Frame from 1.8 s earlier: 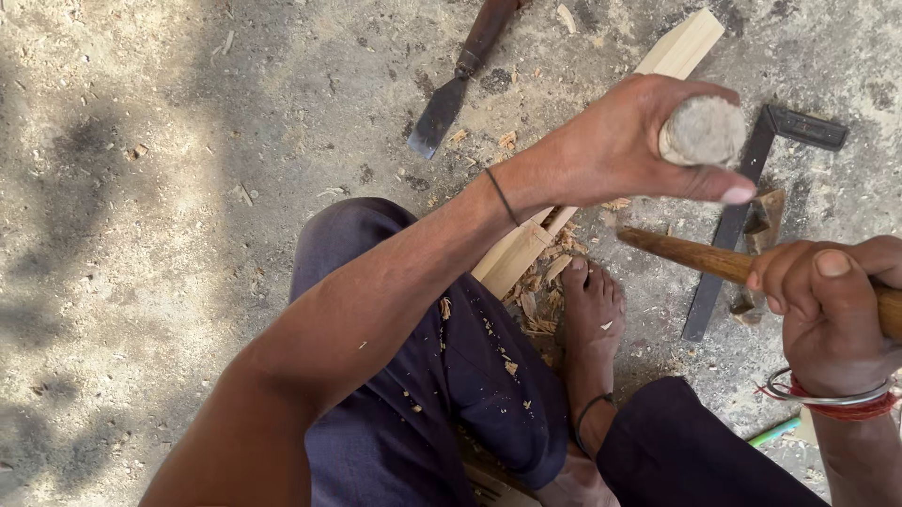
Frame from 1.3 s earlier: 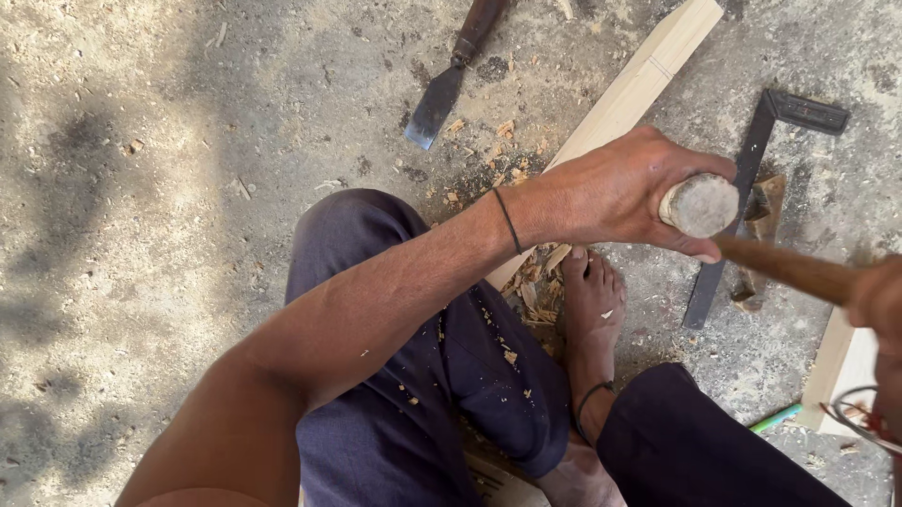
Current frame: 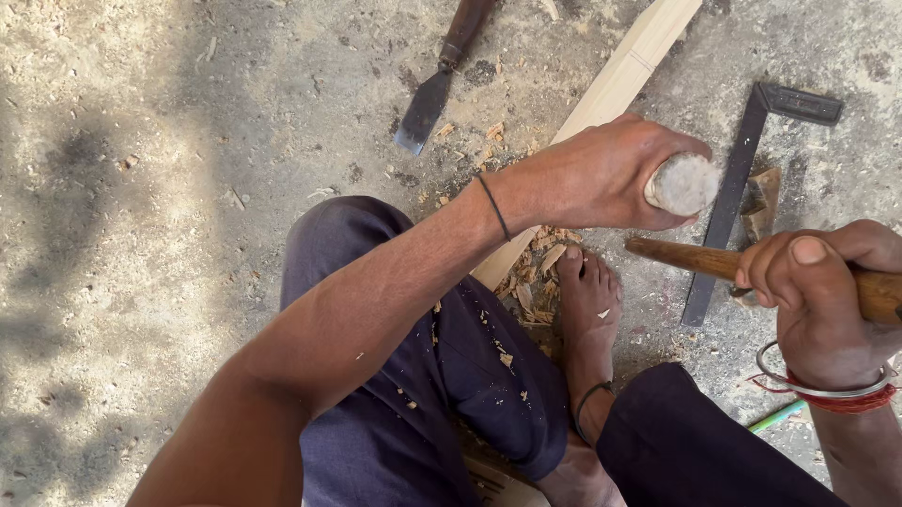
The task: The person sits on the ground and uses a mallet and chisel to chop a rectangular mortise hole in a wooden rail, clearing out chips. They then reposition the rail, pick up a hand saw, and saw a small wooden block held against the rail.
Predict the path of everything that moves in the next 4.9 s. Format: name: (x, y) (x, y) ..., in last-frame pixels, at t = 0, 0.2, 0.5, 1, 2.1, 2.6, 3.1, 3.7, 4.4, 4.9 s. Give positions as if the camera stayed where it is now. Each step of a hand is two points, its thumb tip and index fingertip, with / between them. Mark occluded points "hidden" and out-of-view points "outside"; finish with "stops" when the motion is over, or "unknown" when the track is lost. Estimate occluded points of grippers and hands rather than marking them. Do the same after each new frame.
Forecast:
narrow chisel with white-capped handle: (678, 186) (686, 179) (655, 193) (696, 143) (716, 124) (650, 158) (654, 150) (655, 197) (701, 102) (666, 119)
iron-headed mallet with wooden handle: (810, 279) (828, 277) (779, 221) (798, 273) (775, 259) (775, 263) (852, 238) (800, 259) (792, 266) (794, 275)
left hand: (685, 224)/(703, 166) (689, 224)/(702, 156) (661, 247)/(692, 194) (702, 185)/(712, 144) (732, 161)/(748, 80) (646, 207)/(704, 130) (640, 197)/(681, 122) (664, 229)/(676, 192) (714, 137)/(723, 90) (701, 174)/(683, 107)
right hand: (631, 241)/(634, 249) (575, 280)/(580, 261) (616, 246)/(626, 236) (784, 241)/(779, 270) (853, 231)/(834, 290) (866, 234)/(841, 291) (747, 227)/(764, 244) (812, 224)/(805, 252) (797, 225)/(791, 259) (824, 242)/(815, 265)

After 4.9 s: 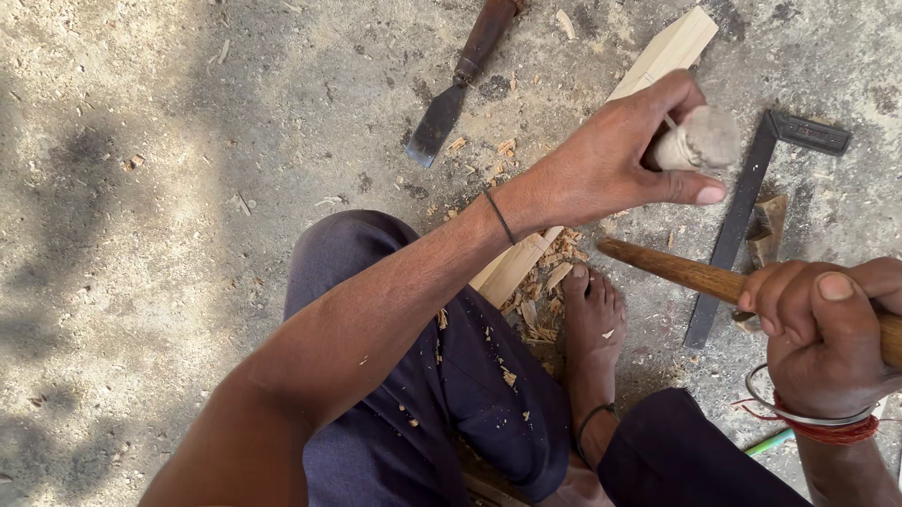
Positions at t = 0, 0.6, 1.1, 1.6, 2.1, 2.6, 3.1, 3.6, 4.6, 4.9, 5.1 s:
narrow chisel with white-capped handle: (682, 145) (680, 70) (683, 88) (668, 99) (702, 96) (674, 49) (655, 101) (672, 68) (662, 113) (617, 116) (584, 66)
iron-headed mallet with wooden handle: (803, 307) (801, 303) (800, 311) (810, 315) (802, 312) (798, 315) (802, 313) (786, 305) (809, 314) (817, 320) (825, 318)
left hand: (716, 203)/(698, 134) (710, 106)/(706, 64) (742, 103)/(706, 79) (706, 108)/(665, 104) (725, 132)/(708, 88) (708, 64)/(680, 106) (694, 125)/(668, 138) (719, 96)/(697, 83) (707, 123)/(692, 108) (663, 26)/(640, 79) (605, 57)/(583, 63)
right hand: (835, 276)/(825, 299) (825, 271)/(818, 298) (834, 286)/(824, 311) (841, 286)/(833, 312) (830, 286)/(824, 313) (831, 286)/(818, 327) (844, 283)/(825, 323) (845, 288)/(819, 349) (834, 285)/(828, 302) (837, 281)/(829, 315) (836, 281)/(825, 317)

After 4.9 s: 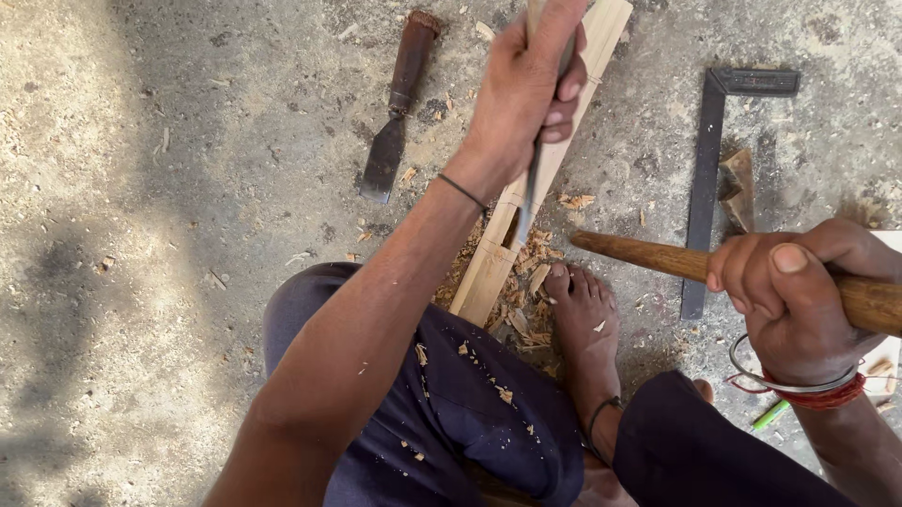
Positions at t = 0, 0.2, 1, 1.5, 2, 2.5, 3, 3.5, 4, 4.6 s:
narrow chisel with white-capped handle: (543, 120) (508, 72) (496, 94) (488, 89) stops
wide chisel with brown handle: (399, 107) (399, 107) (399, 107) (403, 70) (487, 92) (533, 67) (615, 137) (616, 198) (622, 133) (634, 199)
iron-headed mallet with wooden handle: (782, 282) (791, 278) (837, 301) (776, 288) (783, 287) (731, 262) (735, 251) (737, 196) (805, 311) (800, 223)
left hand: (568, 21)/(567, 71) (531, 56)/(514, 64) (484, 115)/(483, 61) (416, 89)/(392, 59) (503, 19)/outside (605, 96)/(601, 76) (666, 198)/(676, 132) (664, 236)/(673, 160) (664, 183)/(656, 162) (662, 239)/(664, 207)
right hand: (792, 239)/(793, 274) (792, 239)/(790, 276) (765, 248)/(761, 284) (777, 250)/(771, 280) (786, 250)/(783, 278) (807, 261)/(807, 298) (832, 260)/(815, 288) (743, 232)/(761, 276) (784, 228)/(796, 273) (757, 234)/(786, 300)

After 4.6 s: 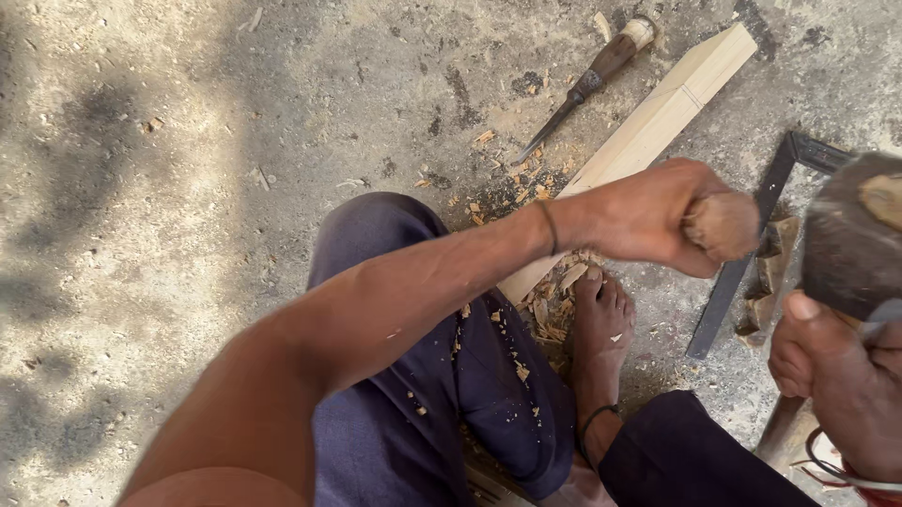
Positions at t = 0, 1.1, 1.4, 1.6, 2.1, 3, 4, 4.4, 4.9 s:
wide chisel with brown handle: (716, 225) (685, 218) (682, 214) (674, 242) (675, 100) (712, 211) (661, 222) (681, 266) (678, 248)
iron-headed mallet with wooden handle: (846, 296) (840, 366) (850, 311) (855, 363) (865, 368) (859, 370) (768, 292) (790, 280) (858, 314)
left hand: (719, 273)/(728, 244) (702, 267)/(714, 225) (691, 259)/(703, 214) (698, 270)/(708, 205) (708, 105)/(666, 67) (723, 269)/(726, 233) (681, 257)/(682, 229) (686, 295)/(709, 250) (670, 284)/(710, 240)
right hand: (803, 295)/(805, 363) (805, 316)/(809, 356) (786, 324)/(775, 327) (818, 320)/(791, 349) (846, 329)/(813, 348) (823, 319)/(788, 361) (570, 297)/(577, 276) (721, 304)/(727, 288) (734, 292)/(738, 311)

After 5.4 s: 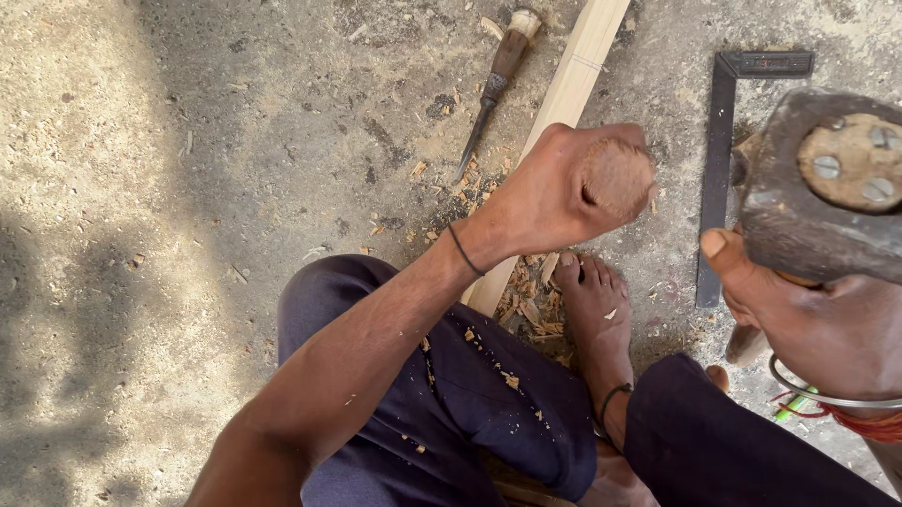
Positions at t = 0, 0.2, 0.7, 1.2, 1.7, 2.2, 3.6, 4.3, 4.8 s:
narrow chisel with white-capped handle: (495, 87) (495, 87) (495, 87) (495, 87) (495, 87) (495, 87) (583, 126) (597, 171) (588, 189)
wide chisel with brown handle: (613, 179) (608, 214) (600, 197) (574, 210) (542, 117) (470, 41) (423, 119) stops
iron-headed mallet with wooden handle: (817, 225) (828, 259) (811, 221) (715, 244) (813, 260) (800, 257) (805, 270) (761, 194) (804, 188)
left hand: (648, 207)/(648, 165) (619, 253)/(643, 195) (631, 233)/(636, 197) (598, 253)/(622, 184) (575, 129)/(567, 108) (494, 3)/(454, 11) (603, 172)/(606, 98) (596, 217)/(621, 140) (616, 212)/(603, 148)
right hand: (731, 250)/(746, 285) (726, 249)/(737, 287) (728, 262)/(740, 271) (817, 214)/(738, 193) (740, 239)/(748, 277) (811, 216)/(807, 271) (802, 231)/(800, 284) (695, 215)/(715, 228) (724, 185)/(764, 240)

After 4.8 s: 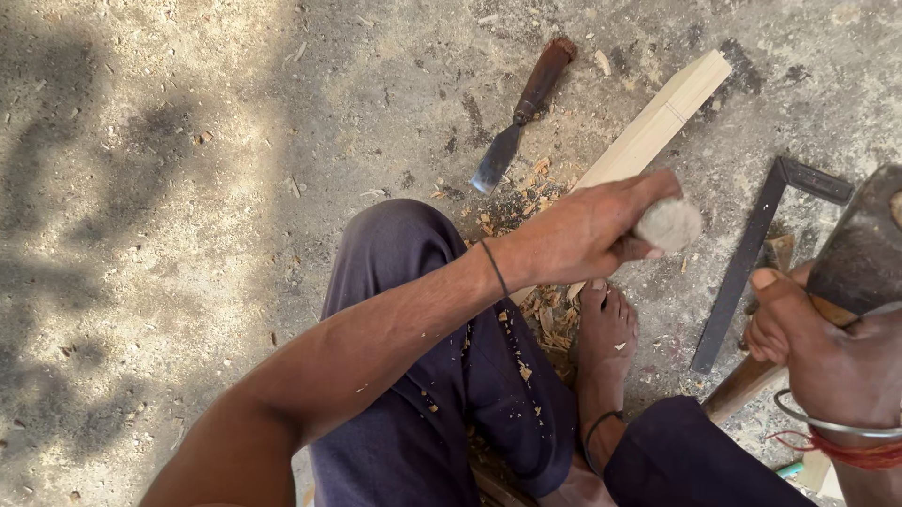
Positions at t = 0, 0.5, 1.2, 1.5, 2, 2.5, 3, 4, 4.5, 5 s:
narrow chisel with white-capped handle: (661, 227) (685, 184) (649, 201) (671, 156) (703, 184) (695, 160) (697, 140) (668, 123) (654, 98) (674, 130)
iron-headed mallet with wooden handle: (832, 296) (843, 335) (766, 242) (825, 291) (804, 343) (792, 352) (814, 349) (803, 340) (785, 340) (781, 332)
left hand: (676, 256)/(687, 196) (671, 231)/(704, 159) (661, 229)/(689, 177) (708, 188)/(699, 156) (736, 215)/(734, 154) (717, 201)/(704, 150) (707, 171)/(707, 142) (691, 150)/(678, 141) (709, 98)/(678, 120) (719, 138)/(691, 150)
right hand: (761, 271)/(782, 330) (796, 354)/(796, 363) (711, 229)/(730, 235) (762, 262)/(771, 316) (852, 324)/(825, 382) (837, 332)/(811, 390) (831, 319)/(809, 380) (844, 312)/(818, 372) (854, 320)/(820, 374) (852, 309)/(823, 354)

